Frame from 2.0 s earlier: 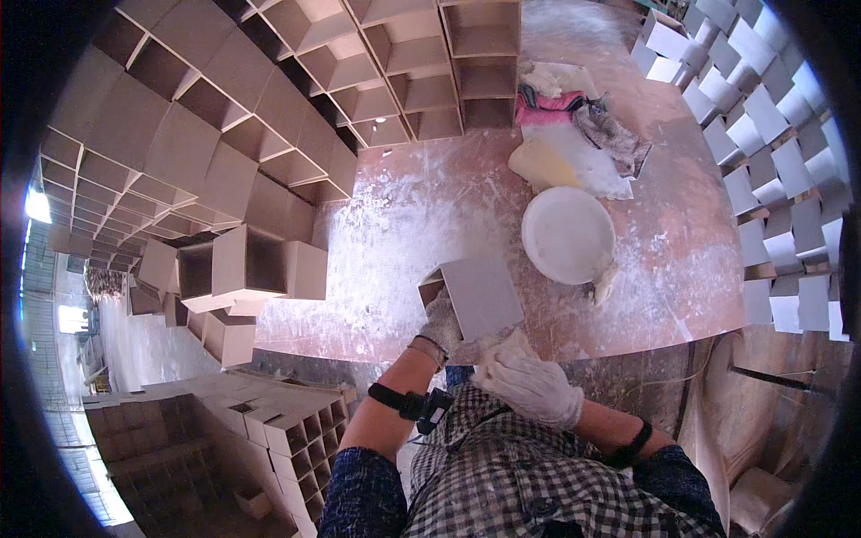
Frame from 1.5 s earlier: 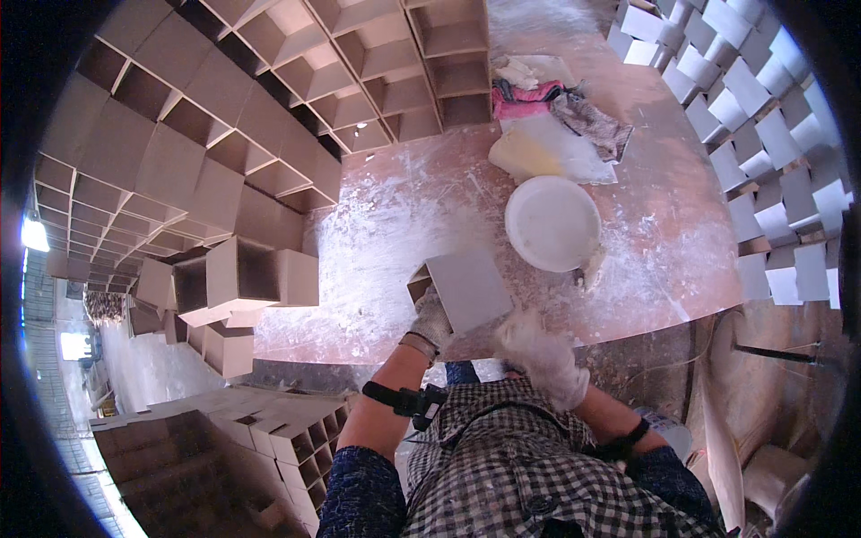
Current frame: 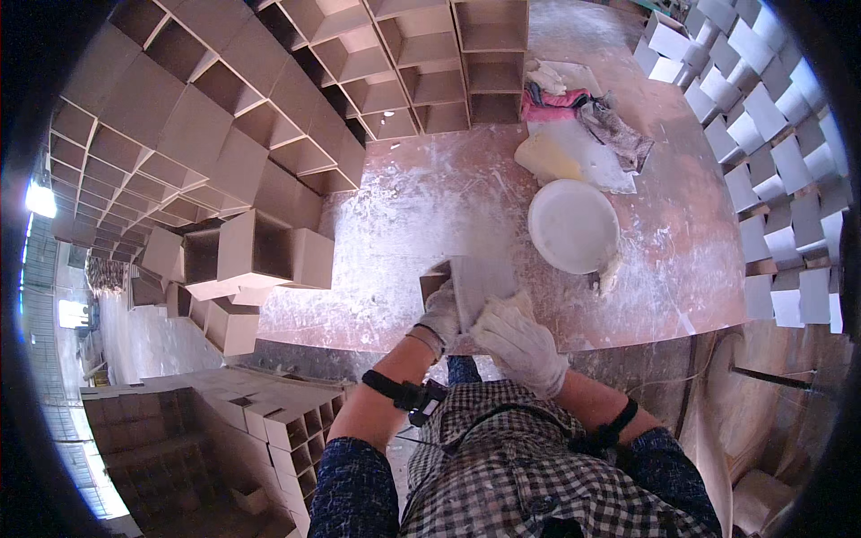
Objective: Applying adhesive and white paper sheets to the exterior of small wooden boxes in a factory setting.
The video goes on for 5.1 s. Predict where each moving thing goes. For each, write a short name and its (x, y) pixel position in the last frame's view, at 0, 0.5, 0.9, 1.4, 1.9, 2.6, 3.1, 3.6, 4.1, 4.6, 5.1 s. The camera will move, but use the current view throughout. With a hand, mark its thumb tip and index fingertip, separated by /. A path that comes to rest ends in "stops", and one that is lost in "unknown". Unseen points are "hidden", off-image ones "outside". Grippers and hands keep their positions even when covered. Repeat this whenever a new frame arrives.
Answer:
white-coated wooden box: (471, 295) (464, 299) (463, 300) (464, 300) (459, 302) (464, 297) (459, 295) (467, 285) (529, 221) (559, 256) (460, 291)
cream wiping rag: (502, 317) (486, 267) (477, 284) (528, 303) (506, 283) (489, 320) (487, 310) (544, 363) (697, 277) (639, 277) (495, 266)
left hand: (478, 303)/(479, 288) (480, 298)/(479, 283) (483, 313)/(478, 286) (472, 303)/(466, 287) (472, 301)/(473, 287) (458, 287)/(471, 284) (469, 306)/(471, 291) (456, 279)/(462, 276) (497, 174)/(521, 168) (594, 273)/(619, 234) (462, 288)/(469, 272)
right hand: (487, 346)/(475, 326) (476, 300)/(464, 264) (475, 313)/(460, 288) (516, 334)/(500, 305) (498, 307)/(487, 279) (477, 344)/(459, 317) (480, 335)/(458, 309) (550, 377)/(542, 355) (700, 284)/(694, 256) (622, 317)/(635, 282) (492, 293)/(481, 261)

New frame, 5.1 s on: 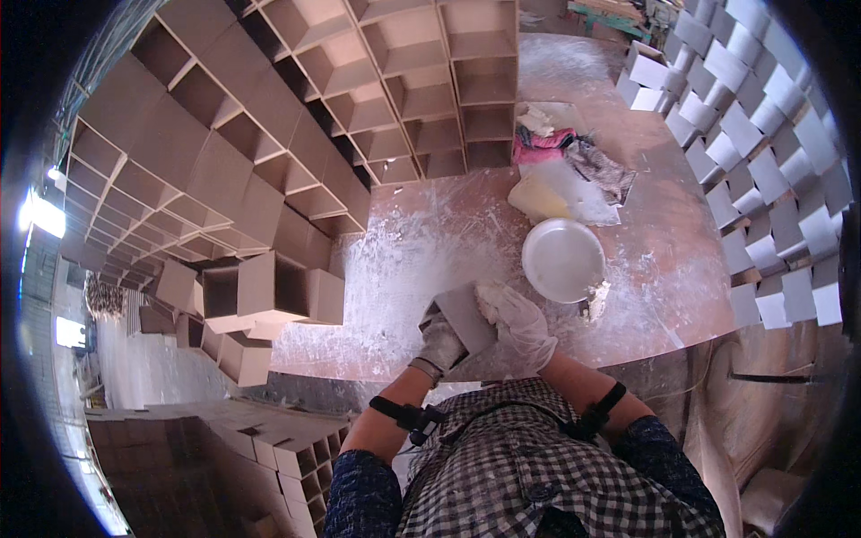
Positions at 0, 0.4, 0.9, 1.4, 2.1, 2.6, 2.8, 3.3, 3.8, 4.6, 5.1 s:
white-coated wooden box: (463, 323) (460, 328) (462, 327) (456, 324) (509, 263) (667, 266) (708, 304) (788, 310) (814, 296) (742, 301) (687, 106)
cream wiping rag: (494, 300) (488, 295) (486, 290) (462, 311) (645, 276) hidden hidden hidden (646, 278) stops
left hand: (465, 320)/(470, 306) (469, 322)/(480, 311) (478, 337)/(481, 319) (480, 348)/(477, 327) (473, 261)/(493, 259) (642, 258)/(663, 238) (701, 291)/(710, 281) (783, 307)/(789, 296) (805, 278)/(816, 279) (754, 313)/(748, 298) (703, 119)/(693, 108)
right hand: (492, 323)/(482, 295) (483, 322)/(473, 307) (484, 332)/(474, 317) (464, 351)/(444, 328) (625, 316)/(641, 282) (646, 339)/(646, 322) (639, 359)/(648, 337) (755, 359)/(745, 343) (770, 357)/(768, 342) (708, 355)/(690, 347) (713, 347)/(701, 343)

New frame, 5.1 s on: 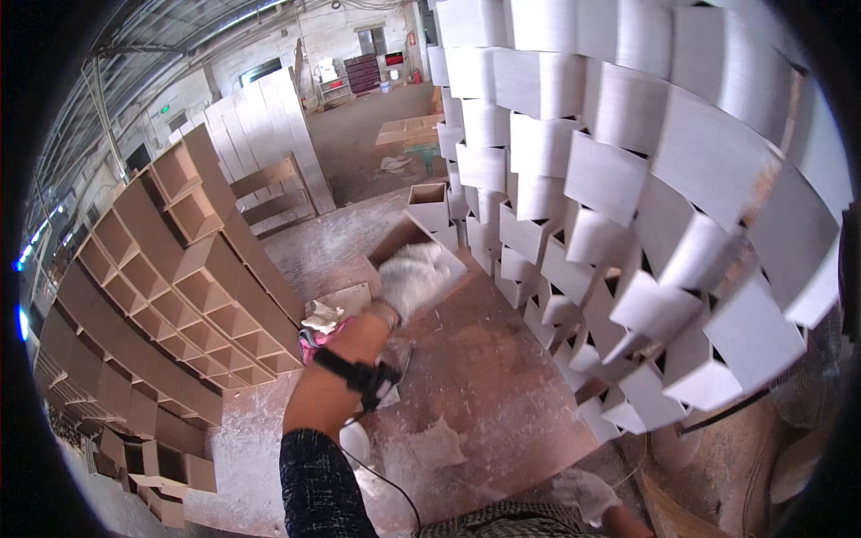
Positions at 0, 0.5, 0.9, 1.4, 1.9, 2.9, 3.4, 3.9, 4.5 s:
white-coated wooden box: (416, 262) (411, 170) (415, 171) (416, 175) stops
left hand: (436, 267)/(432, 256) (424, 179)/(427, 175) (424, 175)/(427, 171) (434, 173)/(432, 170) (435, 172)/(428, 170) (309, 510)/(298, 495) (266, 477)/(254, 459) (246, 369)/(230, 343) (254, 282)/(233, 270)
right hand: (567, 479)/(556, 477) (600, 484)/(597, 483) (594, 473)/(593, 471) (591, 473)/(589, 469) (594, 482)/(592, 476) (594, 467)/(590, 478) (432, 481)/(426, 462) (373, 484)/(385, 462) (396, 488)/(404, 472)

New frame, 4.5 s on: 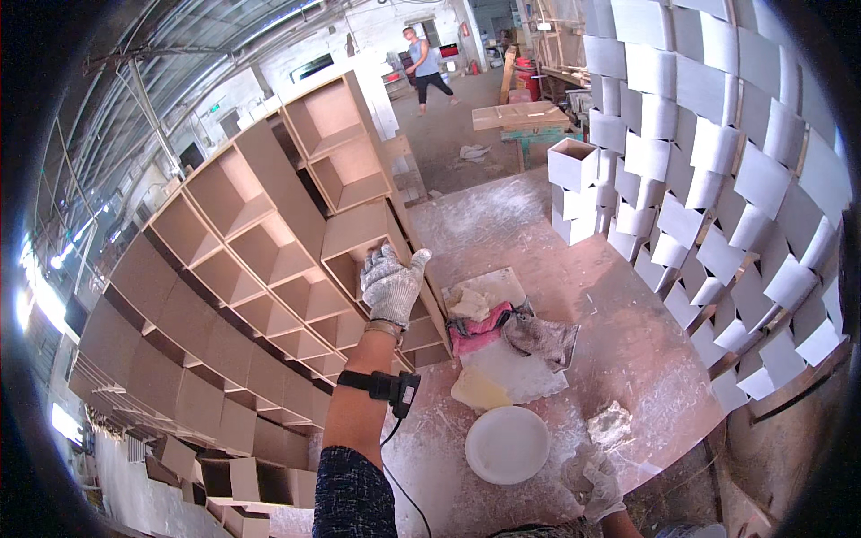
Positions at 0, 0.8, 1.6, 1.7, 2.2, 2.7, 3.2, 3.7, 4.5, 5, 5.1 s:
brown wooden box: (363, 245) (430, 459) (442, 509) (440, 510) (436, 519) (435, 522) (428, 519) (431, 520) (424, 513) stops
small paste-soaked rag: (547, 464) (542, 460) (469, 487) (453, 501) (420, 498) (439, 497) (424, 534) (438, 515) (443, 514) (435, 532) (446, 523)
left hand: (424, 254)/(388, 242) (407, 458)/(411, 439) (401, 525)/(418, 514) (407, 527)/(422, 514) (407, 537)/(419, 530) outside/(425, 524) (403, 536)/(420, 524) (403, 534)/(416, 524) (372, 525)/(402, 510) (399, 526)/(408, 514) (396, 526)/(406, 514)
right hand: (585, 466)/(583, 450) (553, 449)/(539, 442) (477, 489)/(463, 474) (466, 505)/(451, 494) (430, 506)/(432, 499) (438, 497)/(435, 490) (434, 537)/(414, 537) (447, 523)/(435, 525) (457, 532)/(454, 532) outside/(434, 536) (455, 534)/(447, 532)

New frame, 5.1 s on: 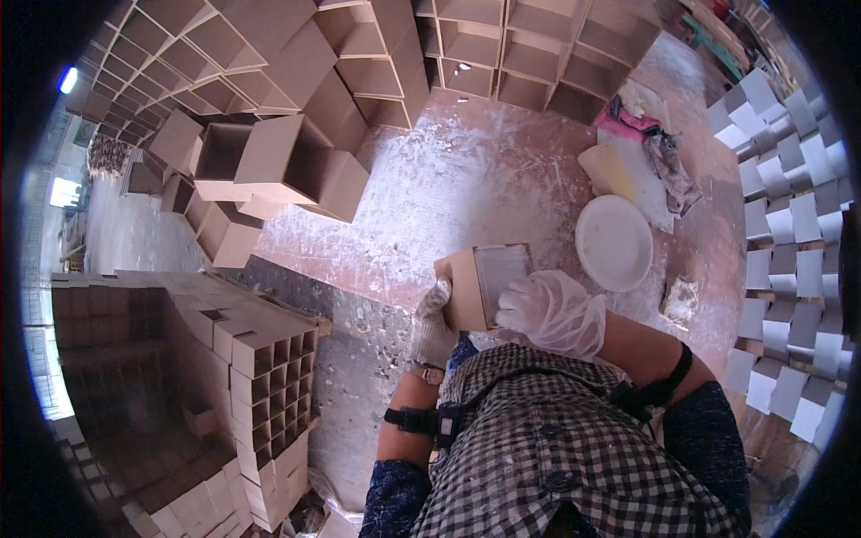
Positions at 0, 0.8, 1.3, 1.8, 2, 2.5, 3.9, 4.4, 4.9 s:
small paste-soaked rag: (509, 307) (510, 297) (480, 304) (518, 263) (532, 243) (497, 259) (513, 259) (484, 247) (489, 242)
left hand: (438, 284)/(452, 274) (427, 264)/(443, 263) (426, 254)/(442, 258) (431, 250)/(447, 257) (430, 255)/(448, 259) (434, 277)/(448, 270) (436, 287)/(445, 281) (445, 284)/(456, 284) (446, 285)/(457, 279)
right hand: (514, 327)/(507, 319) (513, 317)/(511, 315) (486, 319)/(484, 312) (521, 279)/(520, 274) (539, 248)/(526, 239) (514, 275)/(496, 254) (523, 267)/(514, 254) (483, 261)/(480, 240) (498, 252)/(486, 240)

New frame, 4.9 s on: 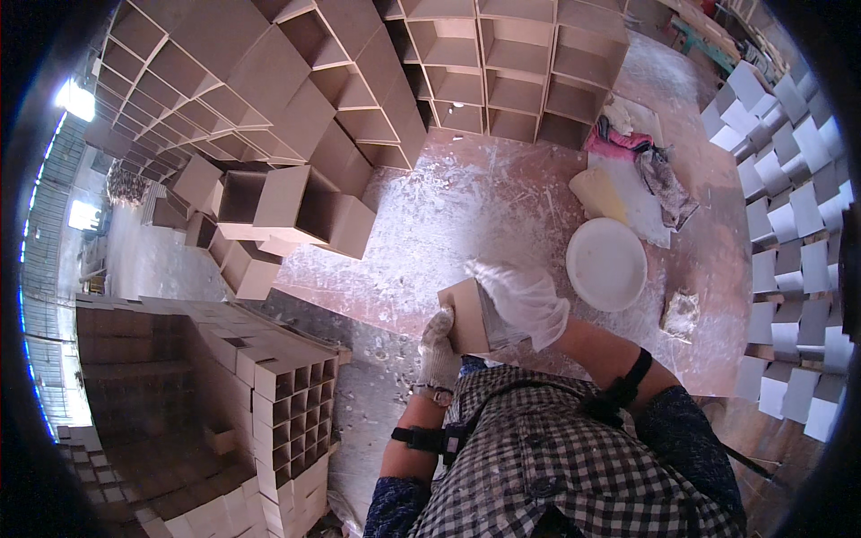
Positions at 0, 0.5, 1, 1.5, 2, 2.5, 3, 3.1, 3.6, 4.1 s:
brown wooden box: (482, 316) (482, 314) (480, 309) (476, 311) (473, 311) (472, 314) (476, 305) (473, 310) (496, 287) (520, 284)
small paste-soaked rag: (480, 272) (496, 346) (537, 334) (539, 333) (527, 322) (523, 337) (592, 308) (606, 302) (630, 295) (610, 296)
left hand: (447, 312)/(458, 307) (439, 316)/(449, 311) (436, 313)/(447, 300) (430, 312)/(442, 298) (429, 315)/(443, 304) (424, 319)/(443, 309) (438, 320)/(444, 306) (455, 328)/(449, 307) (459, 291)/(467, 275) (508, 282)/(508, 277)
right hand: (489, 281)/(478, 270) (507, 361)/(487, 345) (541, 353)/(531, 335) (544, 351)/(527, 331) (536, 339)/(517, 322) (528, 356)/(518, 334) (597, 305)/(592, 284) (615, 297)/(605, 278) (633, 295)/(622, 269) (611, 304)/(604, 281)

